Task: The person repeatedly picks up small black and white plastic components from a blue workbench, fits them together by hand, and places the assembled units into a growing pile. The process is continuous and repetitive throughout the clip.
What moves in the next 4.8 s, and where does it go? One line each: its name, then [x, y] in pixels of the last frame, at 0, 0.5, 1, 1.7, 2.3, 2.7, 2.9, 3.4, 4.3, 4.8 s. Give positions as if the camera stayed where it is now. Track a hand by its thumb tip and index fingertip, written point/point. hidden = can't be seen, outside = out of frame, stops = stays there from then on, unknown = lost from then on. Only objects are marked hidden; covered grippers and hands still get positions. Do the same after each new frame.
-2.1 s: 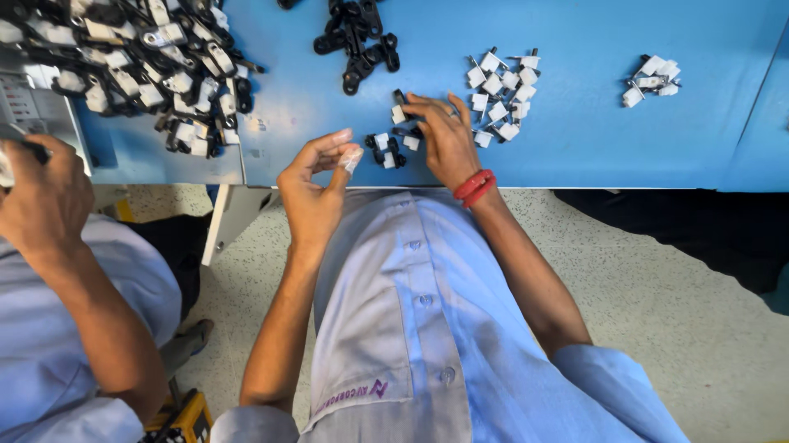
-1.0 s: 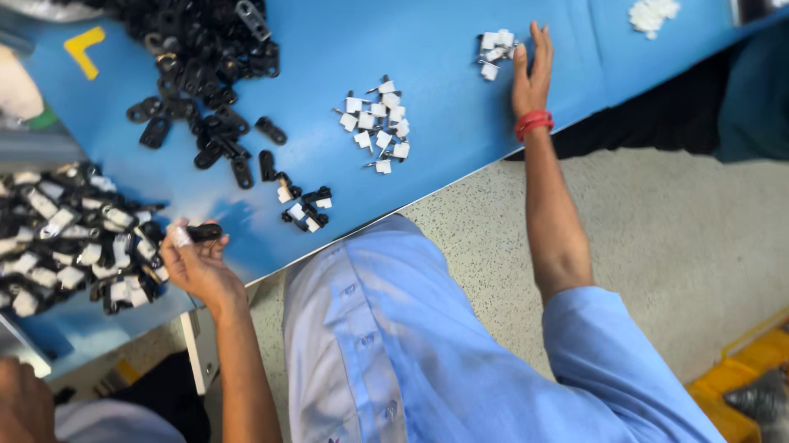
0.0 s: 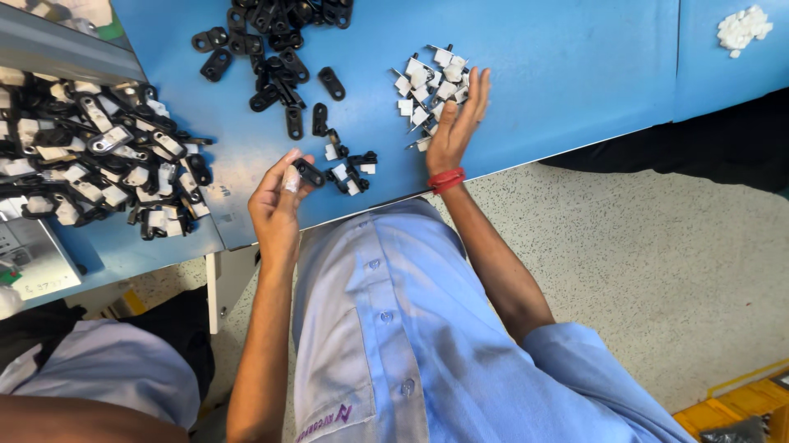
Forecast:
black oval plastic link: [308, 172] [336, 190] [327, 251] [321, 216] [322, 193] [317, 214] [324, 217] [336, 207] [341, 186] [329, 126]
white plastic block with pin: hidden [360, 183] [314, 253] [331, 212] [341, 200] [325, 228] [332, 230] [345, 222] [347, 203] [338, 138]
left hand: [296, 172]/[296, 150] [330, 193]/[329, 162] [326, 219]/[343, 217] [338, 200]/[346, 191] [327, 193]/[336, 188] [330, 189]/[333, 191] [325, 179]/[323, 194] [334, 196]/[344, 188] [343, 191]/[347, 163] [275, 188]/[268, 171]
right hand: [454, 101]/[477, 68] [374, 177]/[378, 159] [353, 221]/[330, 228] [335, 221]/[344, 189] [337, 203]/[353, 183] [338, 238]/[340, 202] [339, 236]/[339, 209] [351, 234]/[358, 201] [352, 212]/[373, 175] [361, 140]/[343, 123]

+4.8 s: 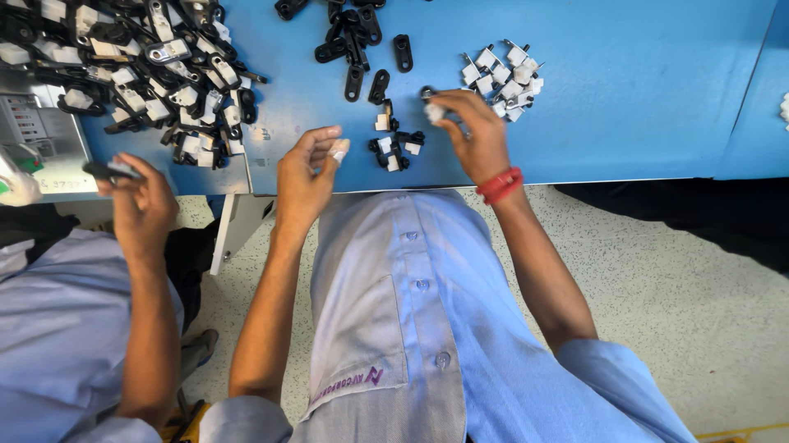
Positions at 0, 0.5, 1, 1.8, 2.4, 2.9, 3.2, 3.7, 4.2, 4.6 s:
black oval plastic link: [429, 98] [399, 118] stops
white plastic block with pin: [434, 113] [397, 127] stops
black oval plastic link: [378, 86] [378, 86] [396, 70] [402, 124] [398, 177] [387, 149] [404, 153] [428, 156] [442, 136] [436, 145]
white plastic block with pin: [469, 138] [469, 138] [463, 139] [429, 125] [425, 180] [417, 157] [427, 157] [448, 157] [457, 148] [460, 160]
left hand: [342, 148]/[338, 129] [395, 90]/[389, 59] [374, 84]/[371, 53] [406, 149]/[402, 110] [394, 161]/[418, 173] [401, 166]/[392, 138] [411, 169]/[418, 165] [410, 168]/[416, 161] [414, 161]/[425, 150] [405, 162]/[415, 149]
right hand: [441, 122]/[432, 101] [479, 113]/[475, 94] [452, 149]/[456, 131] [427, 134]/[432, 104] [430, 179]/[421, 168] [415, 169]/[414, 129] [418, 170]/[436, 139] [427, 177]/[462, 148] [430, 167]/[472, 131] [420, 168]/[464, 143]

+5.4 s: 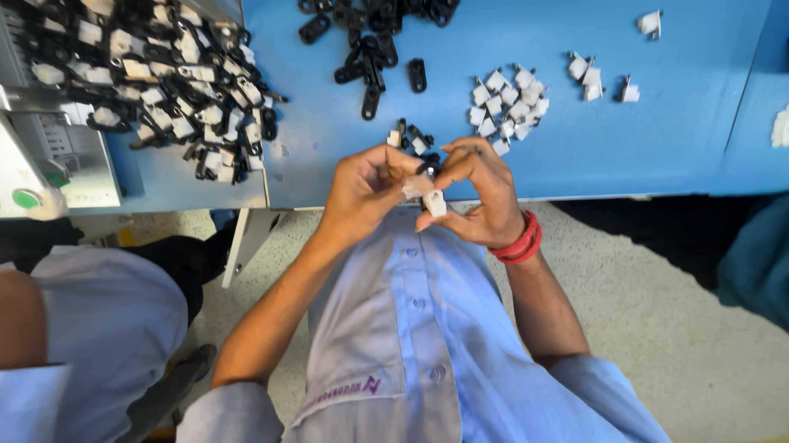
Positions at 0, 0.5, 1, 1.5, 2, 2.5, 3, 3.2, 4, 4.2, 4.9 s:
black oval plastic link: [430, 178] [421, 186] [296, 151] [309, 144] [339, 141] stops
white plastic block with pin: [434, 202] [421, 210] [282, 163] [297, 147] [341, 141] stops
black oval plastic link: [417, 75] [417, 75] [417, 75] [417, 75] [417, 75] [395, 90] [411, 144] [401, 192] [403, 169] [408, 168] [421, 162]
white plastic block with pin: [501, 146] [485, 147] [473, 148] [463, 148] [468, 145] [442, 158] [429, 147] [423, 185] [415, 176] [419, 176] [443, 173]
left hand: [422, 186]/[425, 170] [420, 181]/[430, 153] [319, 171]/[318, 152] [328, 169]/[329, 141] [331, 155]/[339, 124] [397, 95]/[391, 73] [404, 160]/[402, 129] [395, 174]/[398, 181] [386, 179]/[400, 163] [399, 172]/[395, 172] [389, 164]/[403, 161]
right hand: [416, 228]/[442, 187] [425, 220]/[457, 174] [419, 156]/[432, 86] [464, 159]/[475, 138] [464, 162]/[472, 138] [429, 162]/[444, 160] [422, 154]/[433, 128] [429, 182]/[422, 168] [409, 189]/[423, 161] [406, 184]/[430, 166] [419, 168]/[447, 156]

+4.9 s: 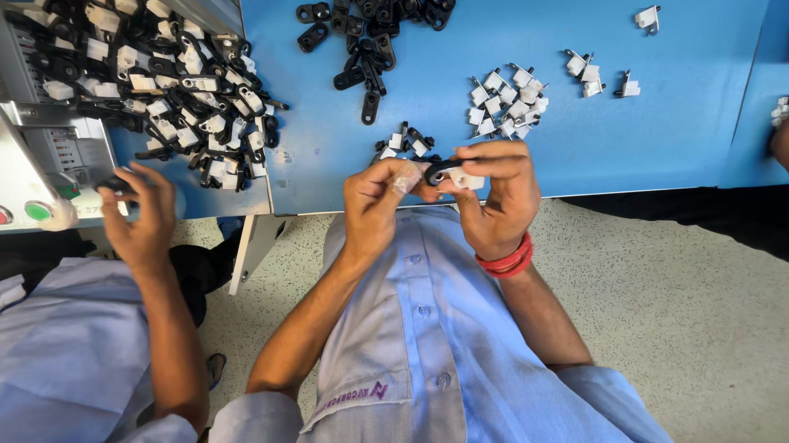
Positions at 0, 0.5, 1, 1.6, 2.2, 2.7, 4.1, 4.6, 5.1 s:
black oval plastic link: [445, 171] [438, 190] [427, 179] [441, 127] [423, 117] [447, 130] stops
white plastic block with pin: [465, 180] [440, 209] [427, 202] [448, 129] [425, 124] [451, 139] stops
black oval plastic link: [370, 107] [370, 107] [370, 107] [370, 107] [370, 107] [350, 105] [415, 215] [471, 236] [472, 208]
white plastic block with pin: hidden hidden hidden hidden hidden [462, 98] [437, 197] [467, 204] [473, 196]
left hand: [410, 172]/[424, 169] [416, 182]/[426, 178] [407, 181]/[421, 156] [355, 148]/[358, 116] [379, 161]/[383, 131] [345, 118]/[333, 89] [405, 184]/[413, 183] [442, 212]/[435, 193] [449, 209]/[437, 182]
right hand: [442, 176]/[470, 163] [427, 230]/[446, 194] [419, 218]/[445, 179] [454, 140]/[458, 107] [452, 124]/[434, 111] [464, 104]/[458, 90] [433, 198]/[437, 182] [470, 197]/[467, 185] [471, 211]/[476, 179]

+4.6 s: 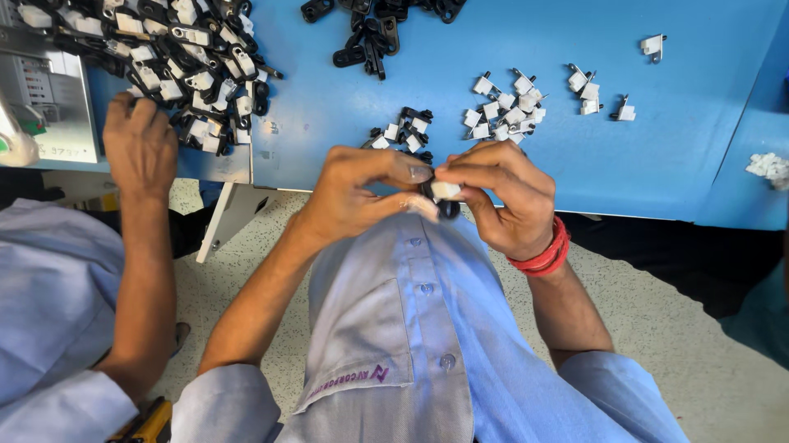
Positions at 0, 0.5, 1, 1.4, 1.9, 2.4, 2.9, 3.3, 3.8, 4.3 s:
black oval plastic link: [441, 201] [450, 165] [470, 165] [458, 161] [463, 147] [473, 142] [465, 162] [459, 150] [448, 127] [394, 104]
white plastic block with pin: [446, 190] [454, 180] [457, 176] [446, 175] [462, 167] [467, 170] [459, 187] [457, 176] [458, 134] [398, 111]
left hand: [420, 196]/[415, 176] [427, 193]/[418, 164] [429, 189]/[425, 168] [416, 182]/[424, 168] [422, 179]/[429, 166] [429, 152]/[436, 143] [416, 157]/[438, 152] [422, 159]/[439, 140] [406, 133]/[428, 112] [372, 125]/[379, 104]
right hand: [450, 182]/[448, 167] [449, 196]/[458, 162] [459, 180]/[455, 155] [437, 192]/[459, 161] [445, 170]/[475, 150] [446, 177]/[479, 162] [436, 210]/[460, 174] [433, 202]/[461, 160] [446, 148]/[453, 119] [502, 134]/[523, 98]

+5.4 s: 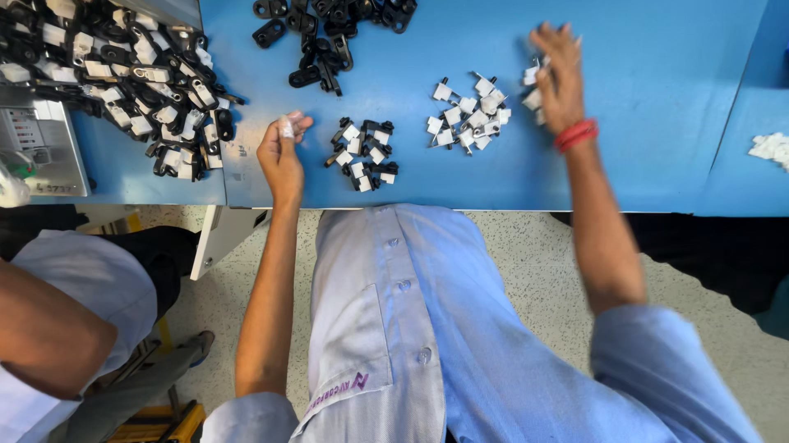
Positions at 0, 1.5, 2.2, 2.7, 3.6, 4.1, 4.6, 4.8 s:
black oval plastic link: hidden [342, 127] [373, 148] [387, 174] [384, 160] [398, 165] [395, 164] [404, 186]
white plastic block with pin: [444, 137] [420, 128] [363, 135] [371, 155] [365, 159] [385, 164] [389, 175] [400, 190]
left hand: [286, 120]/[300, 112] [335, 107]/[330, 117] [364, 158]/[360, 135] [369, 179]/[368, 155] [377, 170]/[369, 138] [376, 168]/[381, 163] [379, 171]/[389, 163] [369, 188]/[385, 183]
right hand: [540, 68]/[537, 37] [413, 137]/[440, 124] [390, 151]/[395, 127] [396, 172]/[397, 149] [395, 183]/[409, 139] [390, 178]/[418, 159] [403, 171]/[411, 160] [396, 194]/[436, 182]

